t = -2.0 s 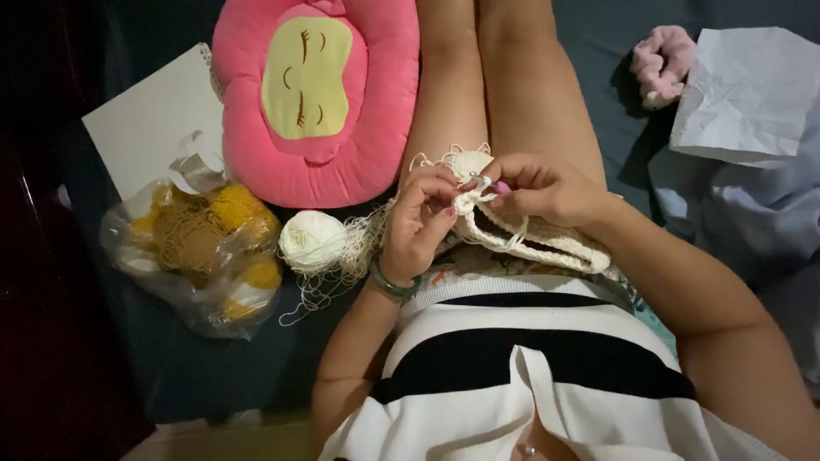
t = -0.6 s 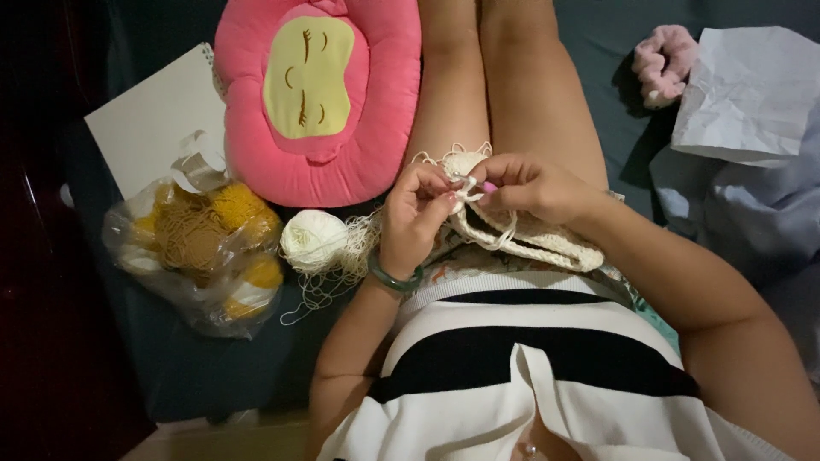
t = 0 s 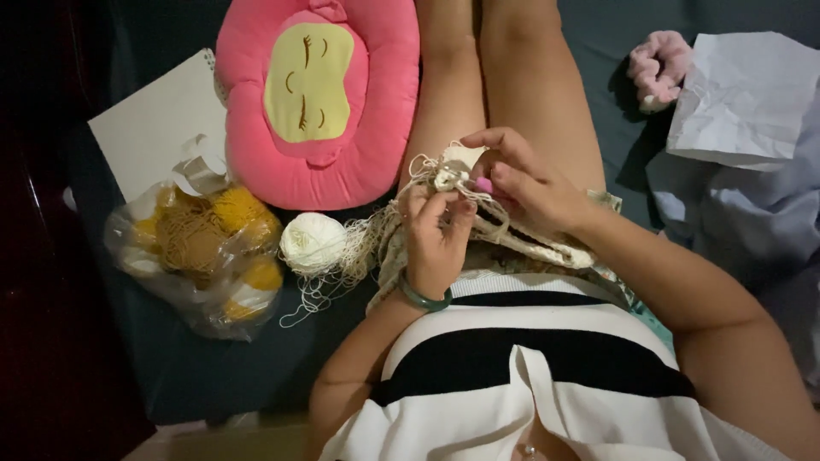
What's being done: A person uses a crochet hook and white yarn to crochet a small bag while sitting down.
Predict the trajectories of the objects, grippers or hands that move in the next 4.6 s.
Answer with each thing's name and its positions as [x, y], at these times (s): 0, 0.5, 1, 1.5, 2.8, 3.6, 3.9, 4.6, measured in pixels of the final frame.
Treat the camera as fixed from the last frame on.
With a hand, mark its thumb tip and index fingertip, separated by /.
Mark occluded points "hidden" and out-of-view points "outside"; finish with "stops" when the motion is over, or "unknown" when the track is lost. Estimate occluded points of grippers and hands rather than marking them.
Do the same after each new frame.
cream crocheted bag: [525, 238] [523, 232] [521, 226] [514, 218] [521, 206] [491, 188] [488, 192] [514, 197]
crochet hook with pink handle: [479, 183] [477, 168] [472, 161] [466, 157] [479, 140] [479, 162] [468, 192] [457, 217]
left hand: [467, 196]/[465, 209] [457, 202]/[463, 209] [433, 221]/[439, 189] [421, 187]/[439, 167] [453, 142]/[463, 102] [450, 169]/[458, 132] [448, 183]/[462, 145] [437, 218]/[440, 185]
right hand: [500, 174]/[468, 142] [483, 178]/[463, 147] [477, 172]/[460, 156] [466, 168]/[451, 154] [502, 151]/[480, 140] [512, 182]/[481, 169] [514, 195]/[474, 195] [494, 236]/[461, 217]

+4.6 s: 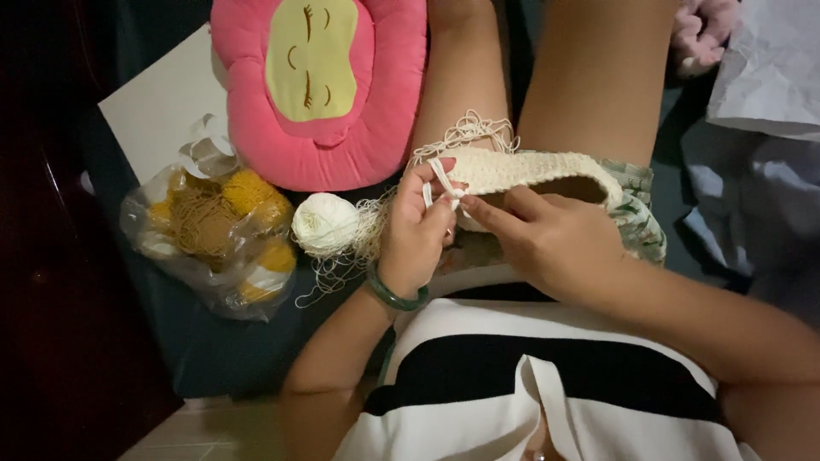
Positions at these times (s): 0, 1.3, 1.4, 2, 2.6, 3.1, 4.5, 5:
cream crocheted bag: [528, 179] [535, 167] [535, 167] [537, 149] [528, 157] [521, 153] [589, 158] [588, 120]
crochet hook with pink handle: [466, 202] [486, 153] [485, 153] [448, 150] [483, 135] [470, 146] [626, 104] [541, 86]
left hand: [445, 203]/[448, 167] [460, 160]/[462, 127] [457, 154]/[466, 126] [430, 169]/[449, 115] [462, 158]/[443, 79] [437, 136]/[428, 95] [292, 255]/[306, 230] [460, 181]/[414, 98]
right hand: [506, 222]/[470, 202] [497, 162]/[477, 142] [499, 163]/[477, 144] [492, 167]/[458, 150] [491, 143]/[464, 113] [482, 154]/[459, 139] [612, 157]/[594, 127] [529, 122]/[525, 93]

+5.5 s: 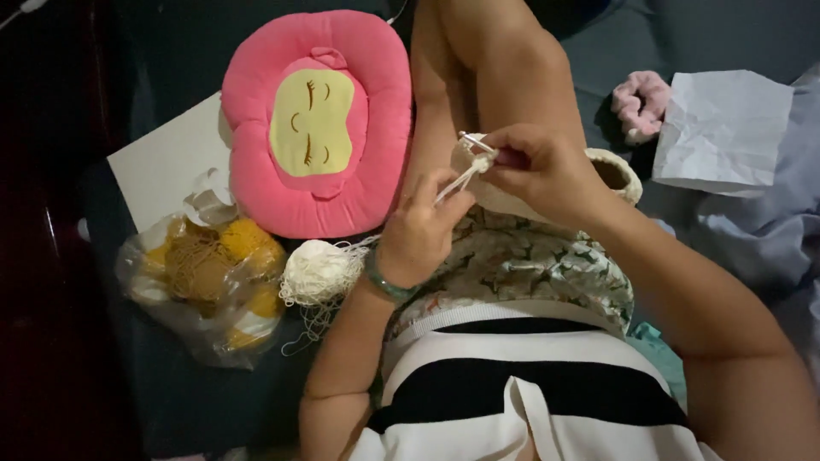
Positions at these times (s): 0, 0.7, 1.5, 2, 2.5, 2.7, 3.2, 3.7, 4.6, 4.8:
cream crocheted bag: [538, 186] [532, 207] [512, 260] [507, 250] [508, 251] [509, 252] [502, 254] [495, 249] [518, 227] [519, 221]
crochet hook with pink handle: [487, 147] [480, 166] [466, 220] [467, 210] [469, 207] [469, 206] [467, 218] [464, 225] [469, 218] [468, 217]
left hand: [451, 199]/[470, 199] [479, 185]/[457, 154] [454, 236]/[449, 190] [449, 221]/[450, 193] [451, 220]/[445, 185] [449, 219]/[443, 172] [440, 224]/[441, 185] [458, 238]/[457, 223] [460, 225]/[453, 224] [457, 223]/[456, 223]
right hand: [476, 177]/[476, 143] [487, 184]/[476, 149] [465, 227]/[462, 213] [487, 215]/[471, 205] [485, 213]/[479, 210] [486, 212]/[470, 206] [491, 221]/[465, 223] [503, 231]/[470, 224] [493, 236]/[470, 219] [496, 241]/[476, 219]

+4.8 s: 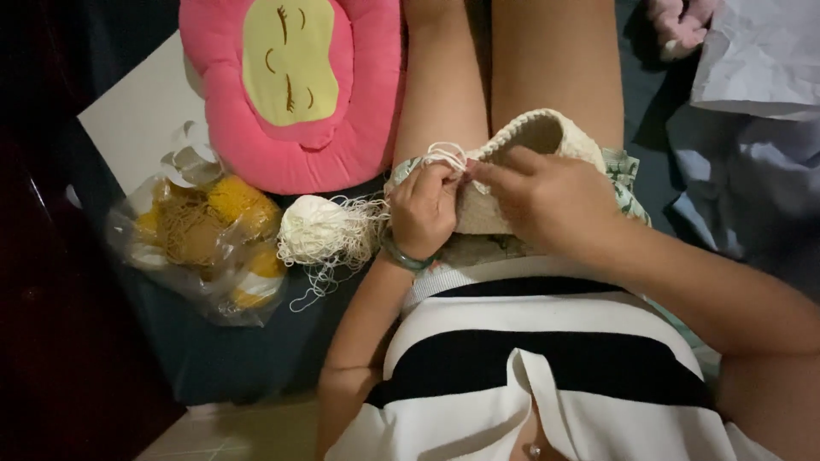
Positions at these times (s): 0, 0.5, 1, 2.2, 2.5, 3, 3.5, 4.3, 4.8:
cream crocheted bag: [528, 166] [527, 172] [524, 176] [542, 168] [545, 166] [543, 173] [544, 180] [542, 169] [548, 169]
crochet hook with pink handle: [468, 166] [473, 154] [474, 172] [481, 199] [482, 191] [480, 191] [474, 208] [478, 208] [482, 203]
left hand: [456, 172]/[455, 173] [465, 167]/[453, 155] [453, 181]/[436, 127] [472, 207]/[465, 176] [475, 196]/[459, 170] [473, 197]/[439, 160] [471, 213]/[414, 139] [469, 211]/[426, 169] [467, 210]/[419, 137]
right hand: [501, 192]/[477, 169] [494, 172]/[477, 154] [489, 182]/[461, 164] [516, 222]/[487, 207] [514, 213]/[498, 204] [520, 217]/[490, 198] [501, 218]/[479, 208] [483, 214]/[476, 202] [496, 208]/[479, 189]

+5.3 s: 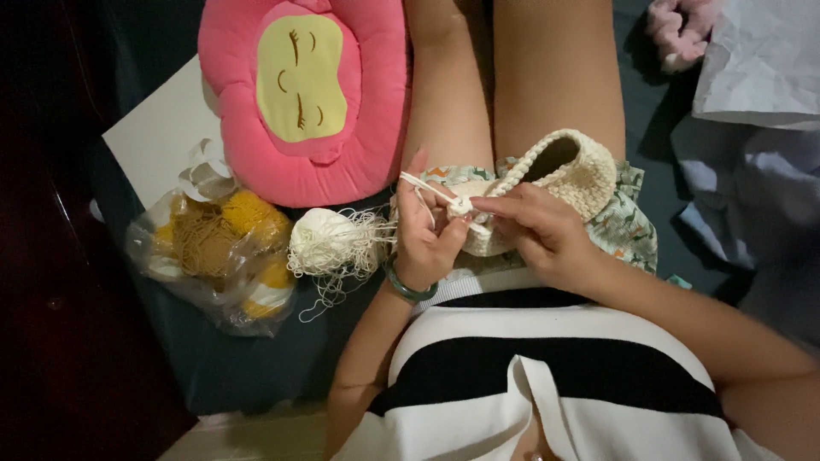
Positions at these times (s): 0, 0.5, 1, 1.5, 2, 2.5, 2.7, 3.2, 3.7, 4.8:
cream crocheted bag: [548, 182] [529, 203] [521, 220] [522, 208] [528, 207] [524, 212] [525, 218] [527, 214] [530, 211] [537, 209]
crochet hook with pink handle: [482, 210] [486, 186] [505, 191] [506, 189] [506, 181] [511, 183] [516, 189] stops
left hand: [464, 218]/[412, 153] [463, 200]/[439, 133] [481, 203]/[491, 143] [483, 195]/[494, 139] [479, 186]/[477, 127] [484, 191]/[494, 135] [485, 204]/[509, 145] [485, 200]/[510, 147] [488, 199]/[505, 144] [488, 205]/[490, 145]
right hand: [499, 217]/[476, 199] [521, 205]/[499, 182] [549, 199]/[513, 187] [533, 204]/[504, 190] [533, 191]/[509, 171] [551, 200]/[517, 182] [575, 207]/[526, 191] [553, 204]/[528, 191] [552, 195]/[525, 188] [556, 209]/[524, 186]

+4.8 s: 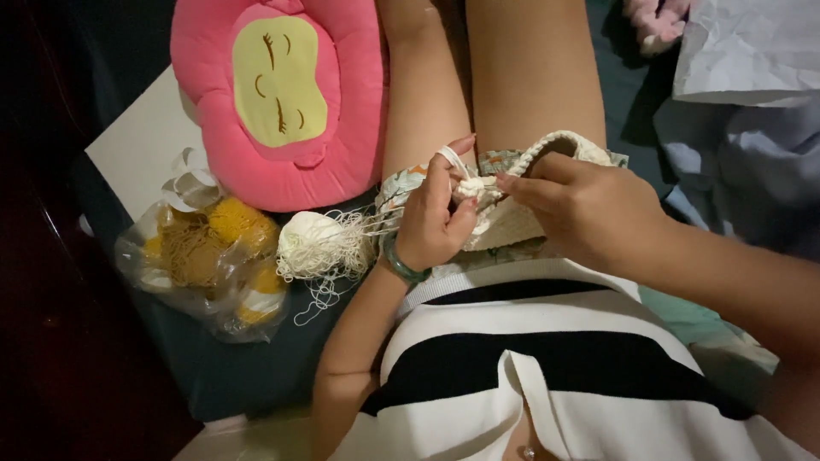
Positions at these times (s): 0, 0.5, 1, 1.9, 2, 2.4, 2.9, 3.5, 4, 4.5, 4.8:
cream crocheted bag: [518, 202] [520, 199] [521, 185] [502, 205] [498, 199] [484, 197] [444, 171] [456, 178] [465, 185] stops
crochet hook with pink handle: [500, 183] [496, 182] [476, 180] [455, 172] [448, 161] [437, 141] [457, 98] [494, 72] [513, 89] [523, 116] [532, 128]
left hand: [468, 201]/[466, 141] [455, 193]/[465, 136] [445, 195]/[447, 138] [430, 204]/[443, 118] [421, 179]/[445, 119] [371, 166]/[404, 159] [452, 108]/[418, 54] [475, 103]/[480, 25] [485, 122]/[507, 67] [489, 140]/[531, 95] [489, 150]/[528, 115]
right hand: [537, 201]/[503, 180] [506, 198]/[491, 183] [480, 187]/[455, 163] [468, 185]/[430, 183] [461, 171]/[428, 174] [451, 148]/[419, 141] [466, 106]/[439, 68] [512, 67]/[507, 67] [543, 65]/[525, 79] [547, 102]/[548, 112] [579, 124]/[549, 121]

